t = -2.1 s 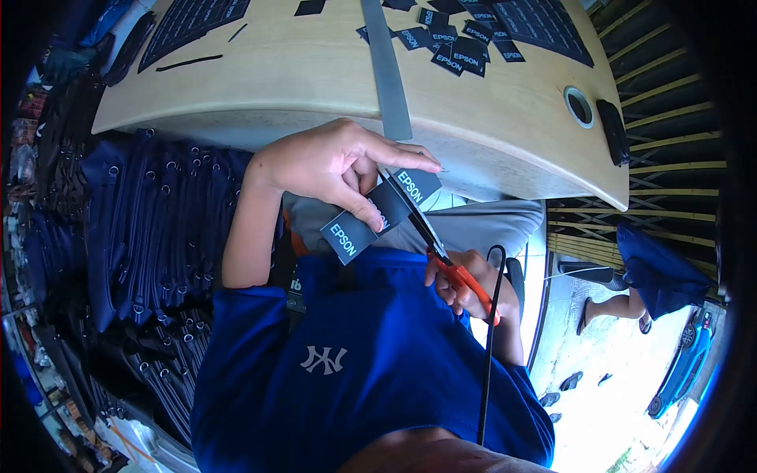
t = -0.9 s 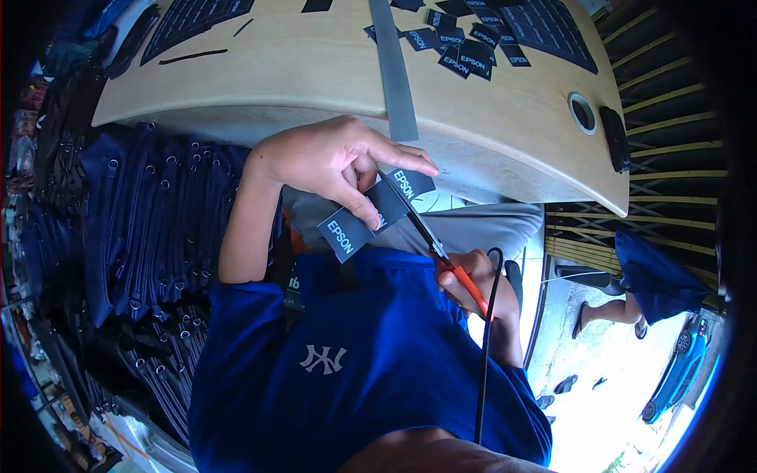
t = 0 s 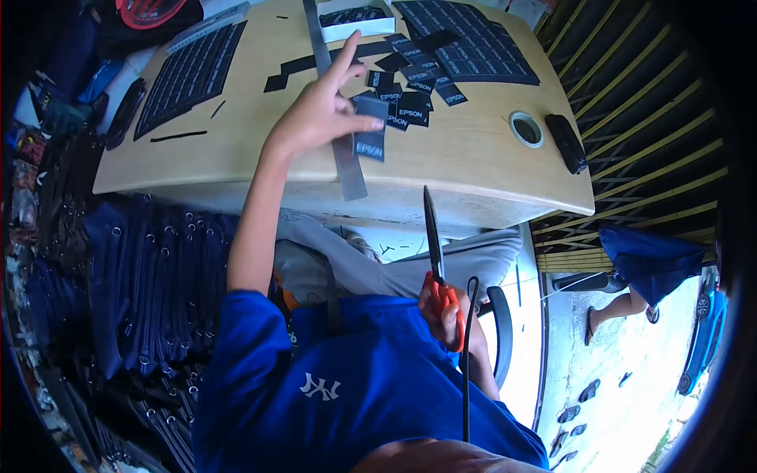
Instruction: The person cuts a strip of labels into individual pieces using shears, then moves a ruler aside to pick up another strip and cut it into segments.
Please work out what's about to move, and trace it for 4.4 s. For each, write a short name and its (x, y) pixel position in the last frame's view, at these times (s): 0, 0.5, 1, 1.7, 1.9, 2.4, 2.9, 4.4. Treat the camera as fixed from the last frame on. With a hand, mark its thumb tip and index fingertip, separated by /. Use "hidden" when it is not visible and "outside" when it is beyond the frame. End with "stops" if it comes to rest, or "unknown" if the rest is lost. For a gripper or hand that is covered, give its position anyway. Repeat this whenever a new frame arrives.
orange-handled shears: (438, 274) (427, 234) (421, 240) (430, 302) (421, 302) (412, 301) (411, 300) (441, 292)
short black EPSON label strip: (370, 129) (398, 246) (395, 244) (360, 250) (368, 266) (369, 273) (367, 270) (385, 92)
left hand: (379, 128)/(356, 39) (406, 249)/(378, 158) (388, 273)/(395, 222) (337, 277)/(369, 214) (343, 291)/(383, 236) (343, 297)/(388, 246) (341, 294)/(385, 246) (385, 108)/(400, 72)
right hand: (448, 310)/(427, 314) (393, 270)/(392, 249) (394, 260)/(389, 247) (441, 345)/(428, 324) (430, 343)/(422, 320) (427, 339)/(416, 323) (424, 332)/(419, 324) (444, 312)/(438, 324)

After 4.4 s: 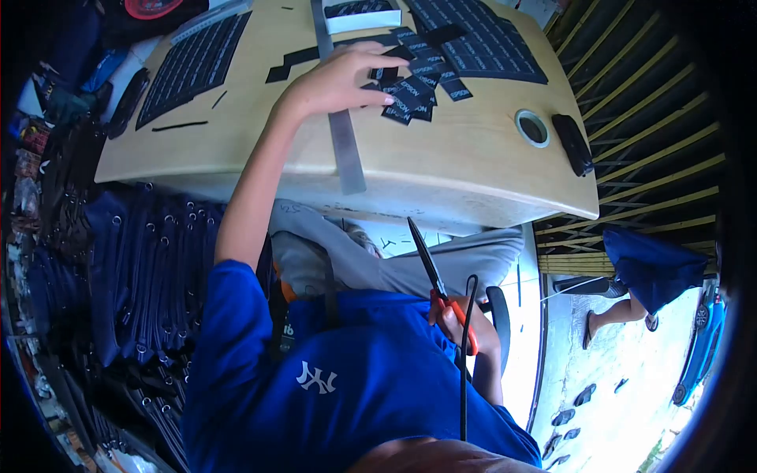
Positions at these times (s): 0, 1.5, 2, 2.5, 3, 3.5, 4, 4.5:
orange-handled shears: (439, 291) (444, 281) (434, 252) (449, 191) (419, 213) (416, 244) (403, 237) (387, 247)
long metal ruler: (334, 85) (298, 82) (301, 96) stops
long black EPSON label strip: (331, 48) (355, 43) (332, 22) (363, 265) (347, 254) (359, 277) (366, 281) (360, 274)
left hand: (387, 101)/(404, 65) (331, 53)/(331, 44) (325, 27)/(330, 24) (362, 276)/(369, 233) (353, 248)/(367, 259) (356, 266)/(367, 276) (361, 298)/(352, 302) (360, 274)/(364, 238)
right hand: (441, 311)/(434, 323) (451, 293)/(434, 310) (415, 299)/(410, 286) (382, 226)/(399, 206) (374, 265)/(385, 240) (380, 311)/(390, 271) (371, 259)/(382, 248) (362, 270)/(369, 264)

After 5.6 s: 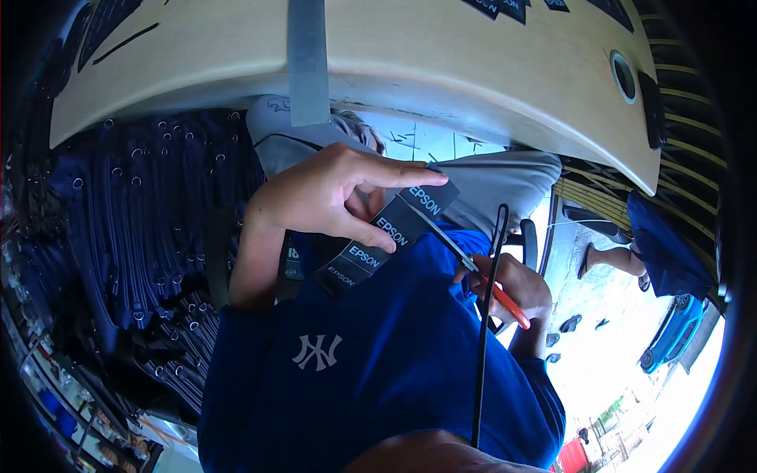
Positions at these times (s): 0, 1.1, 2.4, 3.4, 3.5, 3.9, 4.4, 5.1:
orange-handled shears: (468, 264) (466, 260) (535, 211) (480, 185) (487, 193) (469, 248) (463, 251) (463, 250)
long black EPSON label strip: (386, 234) (388, 253) (471, 135) (419, 209) (405, 187) (375, 207) (391, 234) (388, 230)
left hand: (383, 250)/(441, 185) (395, 257)/(453, 195) (478, 155)/outside (409, 204)/(425, 120) (396, 205)/(413, 106) (351, 230)/(414, 134) (365, 258)/(447, 183) (358, 252)/(441, 183)
right hand: (486, 316)/(465, 285) (464, 299)/(470, 289) (497, 298)/(475, 198) (436, 253)/(445, 196) (473, 275)/(440, 213) (477, 309)/(459, 278) (482, 319)/(455, 266) (478, 314)/(454, 261)

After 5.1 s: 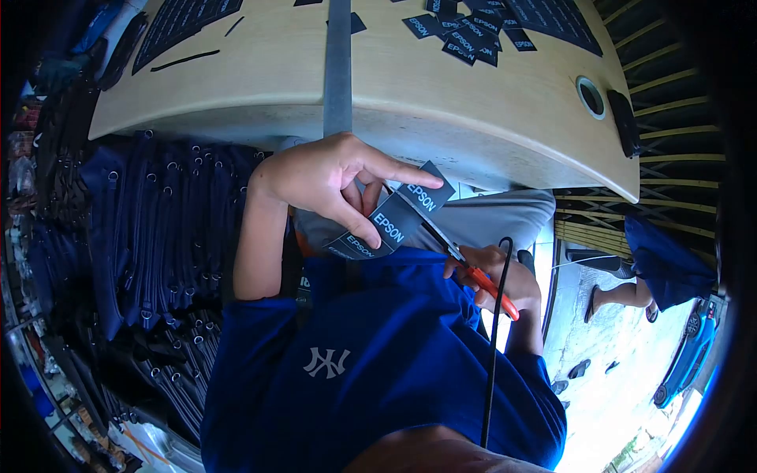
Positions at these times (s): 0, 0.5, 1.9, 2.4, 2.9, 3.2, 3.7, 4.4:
orange-handled shears: (457, 254) (457, 253) (482, 219) (474, 172) (472, 177) (472, 213) (462, 253) (451, 245)
long black EPSON label strip: (392, 222) (392, 224) (413, 58) (443, 185) (421, 171) (394, 182) (393, 200) (392, 208)
left hand: (367, 243)/(432, 185) (370, 244)/(434, 188) (424, 52)/outside (452, 181)/(443, 81) (426, 191)/(431, 141) (403, 201)/(422, 139) (391, 221)/(432, 159) (388, 231)/(440, 173)
right hand: (472, 305)/(451, 269) (462, 289)/(457, 276) (484, 261)/(463, 262) (434, 195)/(438, 169) (445, 219)/(444, 195) (487, 264)/(455, 246) (477, 301)/(456, 272) (470, 295)/(449, 268)

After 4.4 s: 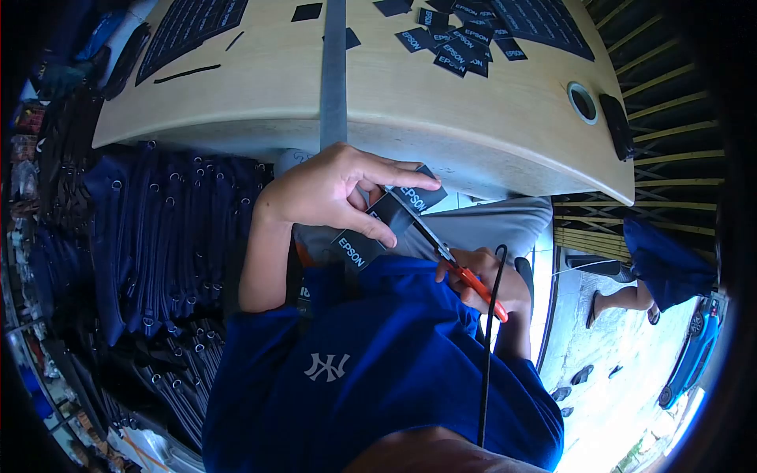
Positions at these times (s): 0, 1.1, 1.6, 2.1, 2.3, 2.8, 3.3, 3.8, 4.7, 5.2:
orange-handled shears: (445, 253) (452, 243) (476, 218) (478, 188) (469, 188) (465, 213) (459, 251) (464, 255) (450, 263) (452, 263)
long black EPSON label strip: (386, 218) (408, 124) (413, 126) (447, 196) (436, 195) (380, 157) (388, 176) (393, 184) (412, 219) (413, 217)
left hand: (382, 240)/(431, 183) (418, 142)/(455, 70) (432, 126)/(427, 29) (443, 214)/(419, 123) (427, 216)/(434, 177) (388, 185)/(390, 134) (379, 213)/(403, 149) (385, 216)/(413, 153) (392, 254)/(438, 208) (391, 251)/(433, 206)
right hand: (463, 301)/(443, 276) (444, 271)/(457, 277) (474, 266)/(449, 252) (436, 217)/(434, 202) (426, 219)/(427, 204) (458, 264)/(443, 249) (472, 308)/(458, 281) (471, 315)/(464, 278) (466, 306)/(457, 290) (459, 300)/(463, 292)

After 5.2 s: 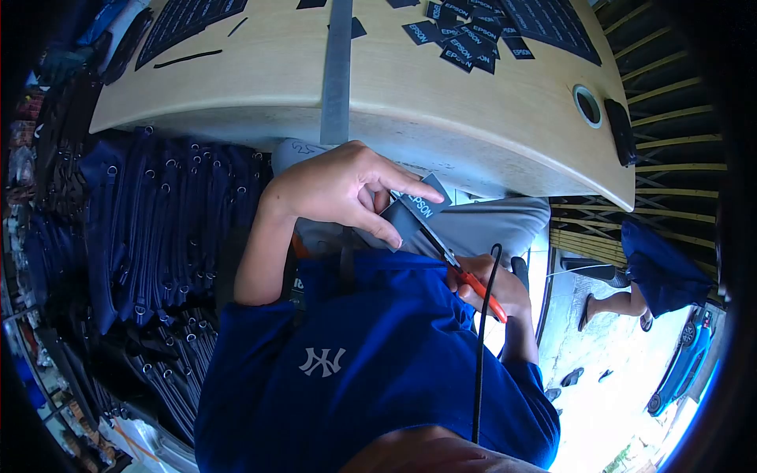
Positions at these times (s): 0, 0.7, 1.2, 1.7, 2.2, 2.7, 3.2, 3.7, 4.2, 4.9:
orange-handled shears: (451, 259) (461, 254) (466, 254) (463, 252) (454, 257) (458, 237) (488, 175) (433, 236) (464, 253) (461, 278)
long black EPSON label strip: (414, 210) (419, 130) (457, 22) hidden hidden hidden hidden hidden hidden hidden
long black EPSON label strip: (503, 22) (503, 22) (503, 22) (500, 17) outside outside (468, 145) (413, 202) (381, 228) (375, 268)
left hand: (390, 245)/(435, 201) (405, 167)/(441, 117) (463, 41)/(469, 4) (523, 54)/(513, 40) outside outside (425, 213)/(437, 203) (414, 192)/(423, 150) (398, 220)/(420, 156) (387, 263)/(435, 211)
right hand: (457, 297)/(461, 289) (455, 286)/(470, 288) (460, 281)/(470, 286) (459, 279)/(466, 285) (449, 285)/(455, 293) (451, 265)/(449, 274) (463, 198)/(443, 201) (405, 266)/(412, 259) (464, 310)/(447, 281) (462, 329)/(459, 291)

